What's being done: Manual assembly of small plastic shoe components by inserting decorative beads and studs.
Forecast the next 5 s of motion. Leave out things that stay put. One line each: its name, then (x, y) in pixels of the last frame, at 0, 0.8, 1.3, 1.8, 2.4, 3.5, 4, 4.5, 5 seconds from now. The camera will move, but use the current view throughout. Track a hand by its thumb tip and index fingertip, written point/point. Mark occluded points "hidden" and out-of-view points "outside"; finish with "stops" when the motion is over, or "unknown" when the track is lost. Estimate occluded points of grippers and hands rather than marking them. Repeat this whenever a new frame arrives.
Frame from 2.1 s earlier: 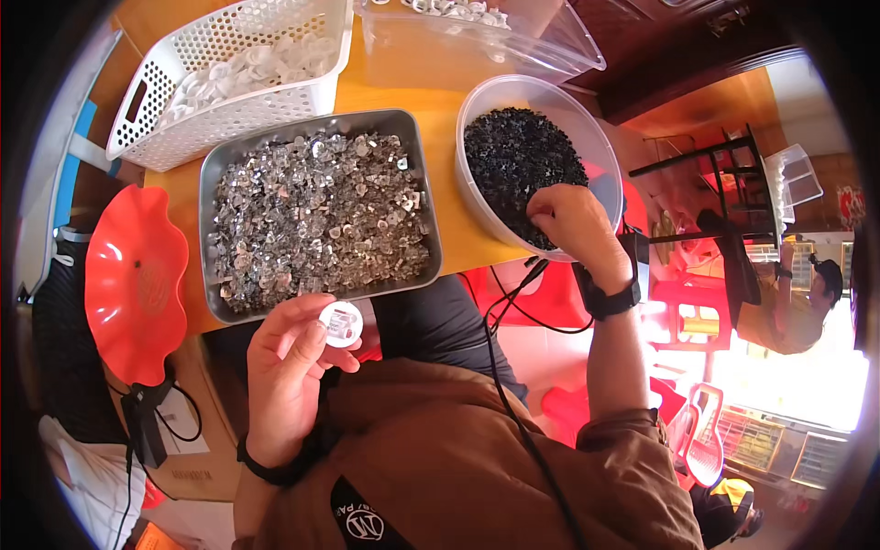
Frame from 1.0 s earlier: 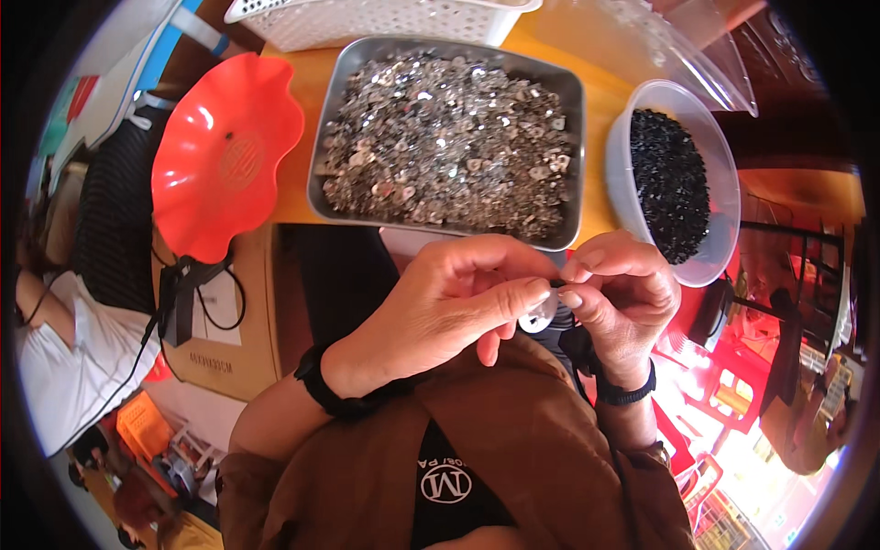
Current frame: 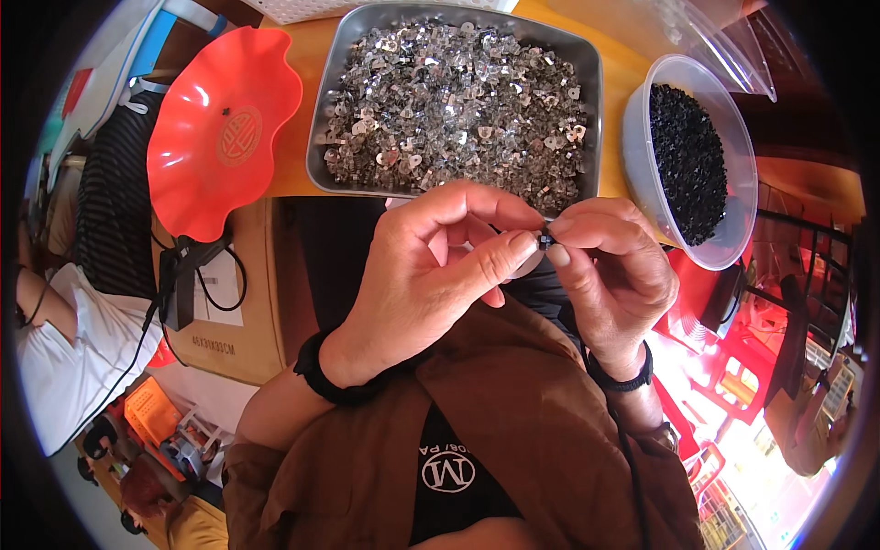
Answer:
white round plastic disc: (524, 258) (476, 238) (507, 237) (505, 239) (506, 237) (509, 235) (515, 243) (514, 235) (500, 228)
small black plastic insert: (545, 239) (520, 233) (529, 223) (520, 230) (519, 231) (506, 229) (509, 230) (511, 230) (499, 223)
left hand: (530, 243)/(534, 220) (506, 240)/(504, 227) (491, 238)/(509, 202) (493, 249)/(500, 209) (506, 262)/(506, 209) (494, 232)/(488, 210) (491, 242)/(497, 217) (497, 242)/(503, 213) (491, 241)/(490, 208)
right hand: (552, 246)/(563, 230) (527, 242)/(536, 226) (543, 234)/(539, 222) (546, 237)/(543, 224) (549, 252)/(543, 233) (523, 248)/(530, 216) (527, 245)/(542, 241) (527, 232)/(545, 217) (508, 236)/(520, 216)

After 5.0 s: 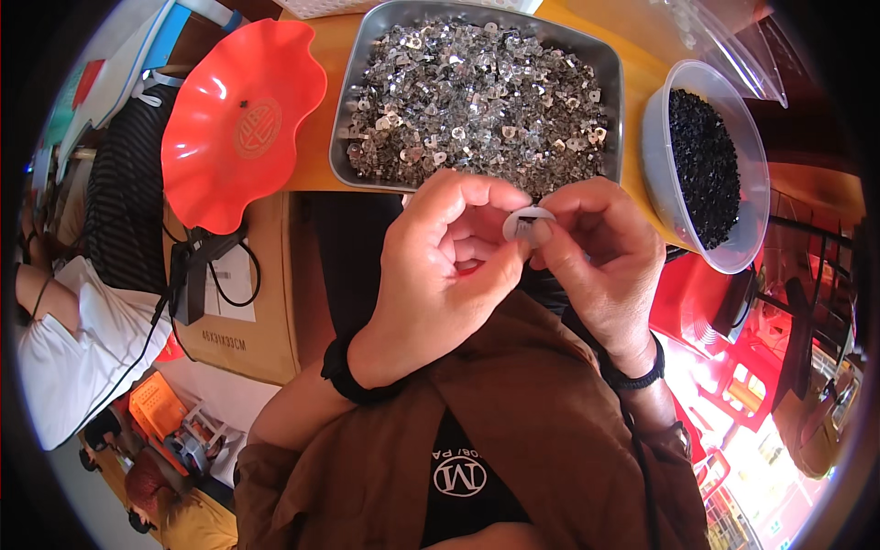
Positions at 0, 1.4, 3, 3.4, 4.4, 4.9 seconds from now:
white round plastic disc: (528, 225) (535, 233) (500, 223) (623, 173) hidden hidden
left hand: (518, 238)/(518, 204) (535, 248)/(536, 209) (477, 242)/(483, 215) (483, 243)/(477, 204) (684, 403)/(702, 328) (660, 525)/(699, 368)
right hand: (535, 234)/(547, 214) (559, 238)/(573, 214) (512, 234)/(516, 204) (714, 182)/(717, 153) unknown

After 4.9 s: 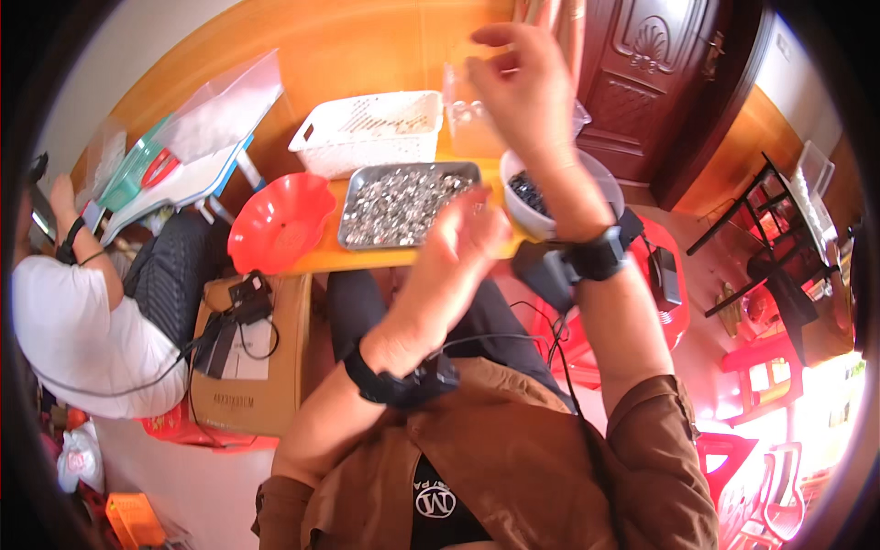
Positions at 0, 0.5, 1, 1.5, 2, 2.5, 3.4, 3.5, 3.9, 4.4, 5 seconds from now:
white round plastic disc: hidden hidden hidden hidden hidden hidden (424, 106) (409, 116) (417, 162) (432, 243) (424, 247)
left hand: (496, 209)/(496, 196) (324, 114)/(352, 109) (328, 122)/(319, 115) (312, 173)/(305, 168) (327, 238)/(336, 237) (370, 244)/(381, 244) (378, 221)/(386, 218) (371, 211)/(378, 208) (414, 204)/(415, 192) (409, 232)/(426, 231) (413, 252)/(414, 238)
right hand: (475, 66)/(481, 41) (409, 326)/(415, 220) (355, 263)/(372, 235) (392, 315)/(347, 262) (434, 125)/(431, 120) (424, 150)/(423, 153) (418, 118)/(414, 97) (412, 132)/(401, 104) (420, 222)/(399, 183) (437, 261)/(428, 219) (425, 263)/(422, 224)

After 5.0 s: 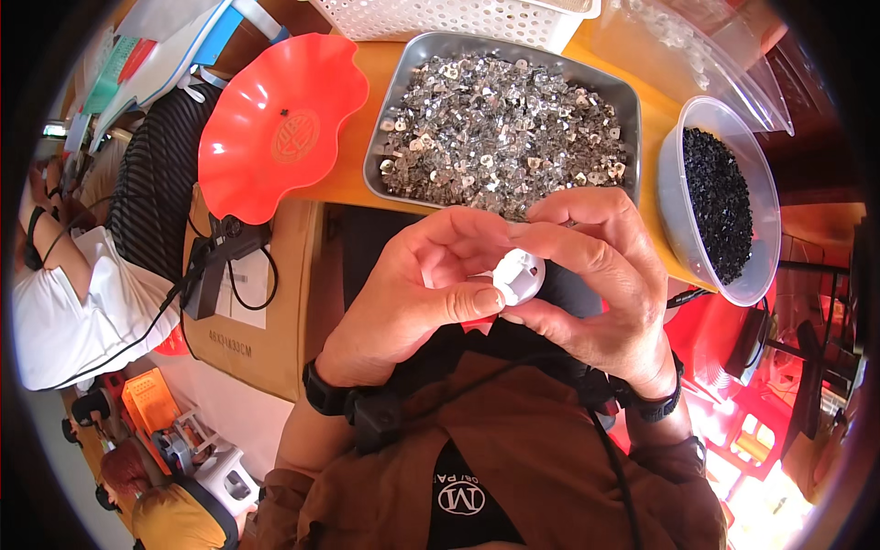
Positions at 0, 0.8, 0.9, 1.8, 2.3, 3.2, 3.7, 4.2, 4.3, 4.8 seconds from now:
white round plastic disc: (518, 276) (495, 269) (485, 261) (452, 219) (461, 222) (521, 239) (525, 249) (536, 260) (539, 264) (546, 274)
small silver metal clip: hidden hidden hidden hidden (560, 161) (541, 243) (533, 249) (539, 275) (538, 278) hidden
left hand: (496, 298)/(502, 229) (473, 279)/(491, 242) (463, 266)/(484, 236) (416, 216)/(447, 183) (428, 220)/(460, 189) (491, 236)/(521, 213) (501, 238)/(526, 220) (513, 262)/(533, 229) (515, 269)/(533, 234) (527, 285)/(542, 250)
right hand: (511, 302)/(531, 231) (519, 295)/(529, 232) (534, 274)/(544, 218) (544, 169)/(532, 157) (550, 173)/(540, 152) (550, 253)/(557, 233) (555, 255)/(550, 249) (546, 298)/(545, 285) (549, 301)/(549, 289) (551, 321)/(546, 307)

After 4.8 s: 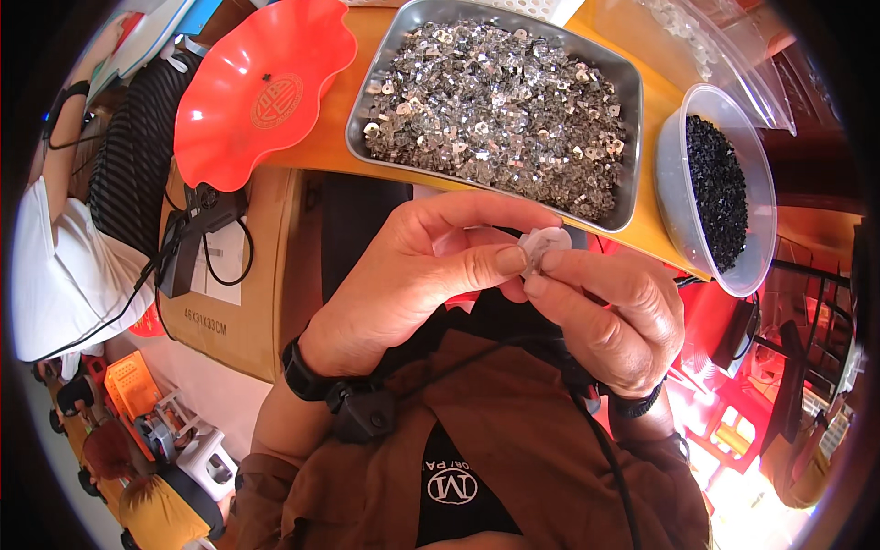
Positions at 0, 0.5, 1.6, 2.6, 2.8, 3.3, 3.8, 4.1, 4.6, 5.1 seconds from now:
white round plastic disc: (545, 249) (543, 247) (545, 246) (535, 213) (541, 223) (527, 223) (520, 227) (516, 228) (528, 220) (542, 222)
left hand: (524, 259)/(540, 224) (523, 268)/(541, 221) (539, 255)/(560, 210) (520, 218)/(529, 176) (529, 226)/(538, 186) (536, 224)/(538, 192) (525, 230)/(535, 201) (516, 220)/(520, 197) (525, 229)/(536, 189) (536, 247)/(535, 184)
right hand: (547, 301)/(545, 285) (547, 293)/(550, 280) (573, 248)/(580, 235) (556, 245)/(554, 209) (563, 228)/(570, 211) (554, 233)/(555, 214) (551, 243)/(555, 231) (538, 243)/(542, 228) (553, 226)/(555, 216) (564, 236)/(577, 220)

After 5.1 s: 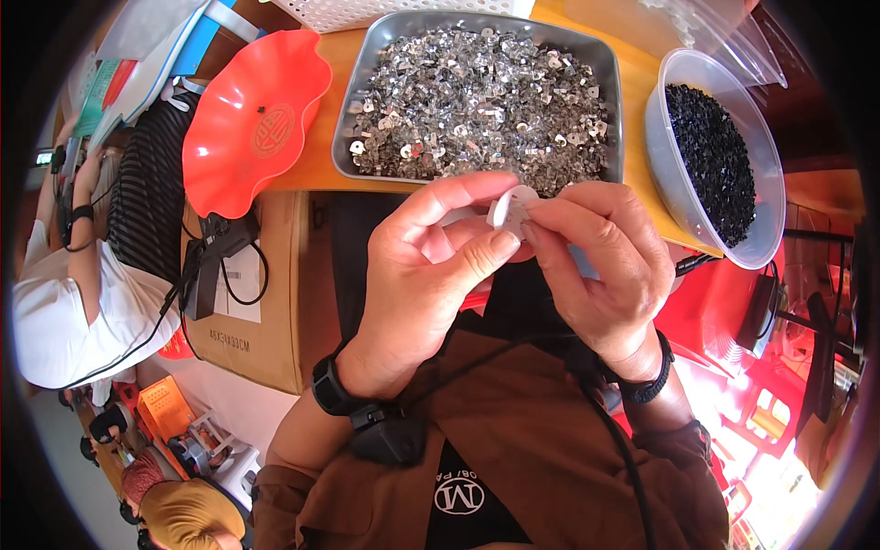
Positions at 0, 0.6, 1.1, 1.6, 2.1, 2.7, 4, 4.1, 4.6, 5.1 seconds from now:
white round plastic disc: (514, 212) (515, 222) (508, 212) (505, 216) (527, 225) (518, 235) (566, 254) (559, 265) hidden hidden
small silver metal clip: hidden hidden (512, 209) (521, 213) (531, 216) hidden hidden hidden hidden hidden
small black plastic insert: hidden hidden hidden hidden hidden hidden (586, 244) (580, 251) (566, 246) (551, 242)
left hand: (510, 237)/(505, 176) (509, 240)/(514, 194) (495, 210)/(501, 178) (496, 215)/(504, 190) (492, 229)/(512, 192) (499, 230)/(517, 196) (556, 225)/(567, 235) (553, 239)/(564, 240) (554, 247)/(555, 238) (533, 246)/(534, 234)
right hand: (542, 223)/(547, 205) (532, 238)/(547, 222) (530, 237)/(540, 196) (523, 238)/(534, 207) (545, 234)/(550, 200) (747, 204)/(748, 183) (600, 254)/(622, 240) (591, 260)/(614, 257) (578, 270)/(588, 262) (567, 251)/(569, 232)

